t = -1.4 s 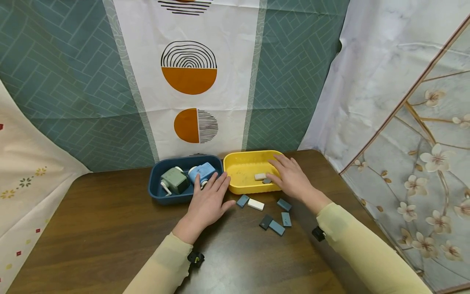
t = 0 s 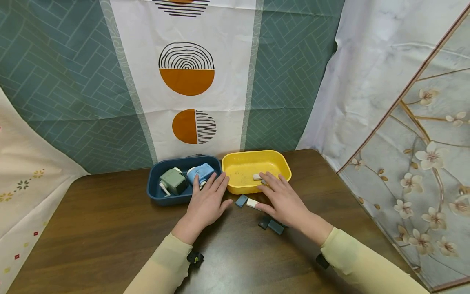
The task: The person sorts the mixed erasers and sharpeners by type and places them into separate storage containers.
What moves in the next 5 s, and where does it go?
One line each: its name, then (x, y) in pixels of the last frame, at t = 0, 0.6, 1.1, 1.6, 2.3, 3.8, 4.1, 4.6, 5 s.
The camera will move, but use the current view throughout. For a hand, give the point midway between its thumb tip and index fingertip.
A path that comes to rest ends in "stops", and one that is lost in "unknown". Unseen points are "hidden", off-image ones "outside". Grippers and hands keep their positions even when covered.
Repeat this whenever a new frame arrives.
blue-gray eraser: (241, 200) (241, 200) (241, 200) (241, 200) (241, 200) (246, 204) (250, 203) (256, 201) (261, 196)
right hand: (254, 198) (248, 205) (244, 205) (243, 205) (243, 204) (247, 207) (251, 207) (258, 204) (262, 198)

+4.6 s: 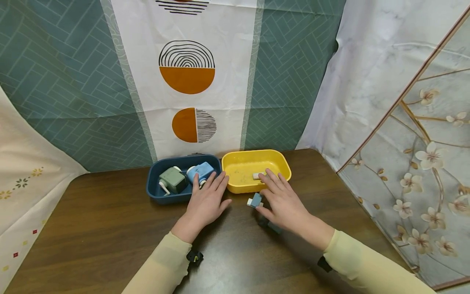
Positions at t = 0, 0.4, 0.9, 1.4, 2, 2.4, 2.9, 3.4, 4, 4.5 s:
blue-gray eraser: (256, 200) (260, 195) (267, 183) (270, 175) (271, 169) (271, 167) (272, 165) (271, 165) stops
right hand: (258, 203) (262, 197) (268, 186) (274, 179) (274, 173) (273, 170) (273, 168) (272, 167) (269, 167) (267, 167)

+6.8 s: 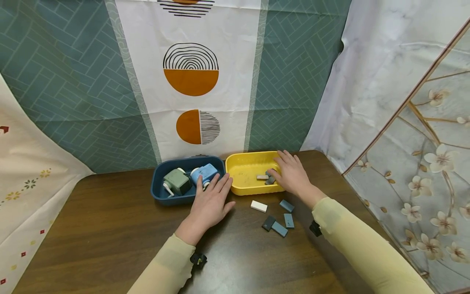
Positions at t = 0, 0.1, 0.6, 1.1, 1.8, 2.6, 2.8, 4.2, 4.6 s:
right hand: (270, 165) (270, 166) (270, 171) (269, 177) (267, 187) (266, 196) (265, 200) (262, 207) (262, 207)

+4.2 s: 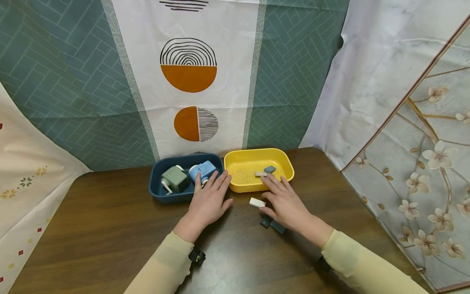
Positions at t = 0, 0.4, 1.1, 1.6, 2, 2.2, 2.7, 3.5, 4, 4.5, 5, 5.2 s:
white eraser: (257, 203) (258, 202) (257, 203) (257, 202) (257, 202) (257, 202) (257, 202) (259, 202) (261, 200) (263, 195) (262, 190) (261, 187)
right hand: (260, 204) (260, 205) (259, 206) (259, 206) (260, 206) (260, 206) (260, 206) (261, 206) (263, 204) (265, 198) (265, 193) (263, 190)

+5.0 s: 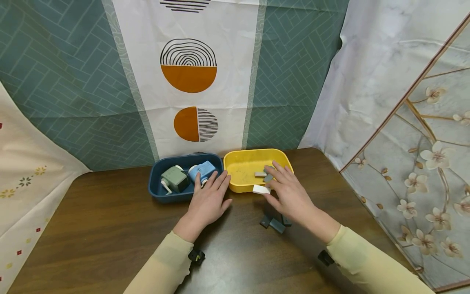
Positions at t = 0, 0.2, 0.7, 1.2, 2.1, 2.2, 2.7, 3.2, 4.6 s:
white eraser: (261, 189) (261, 187) (257, 181) (256, 175) (253, 170) (253, 169) (251, 169) (248, 170) (247, 178)
right hand: (264, 193) (263, 190) (260, 184) (258, 178) (255, 173) (255, 173) (252, 172) (250, 172) (255, 169)

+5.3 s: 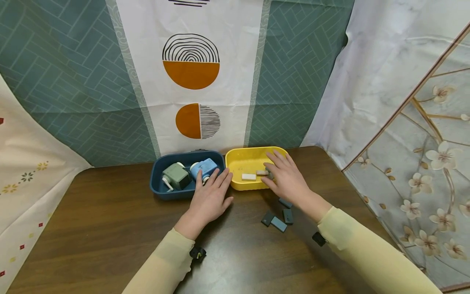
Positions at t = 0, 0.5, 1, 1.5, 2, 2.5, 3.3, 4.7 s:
right hand: (262, 173) (270, 180) (279, 185) (283, 191) (287, 196) (290, 198) (290, 201) (292, 204)

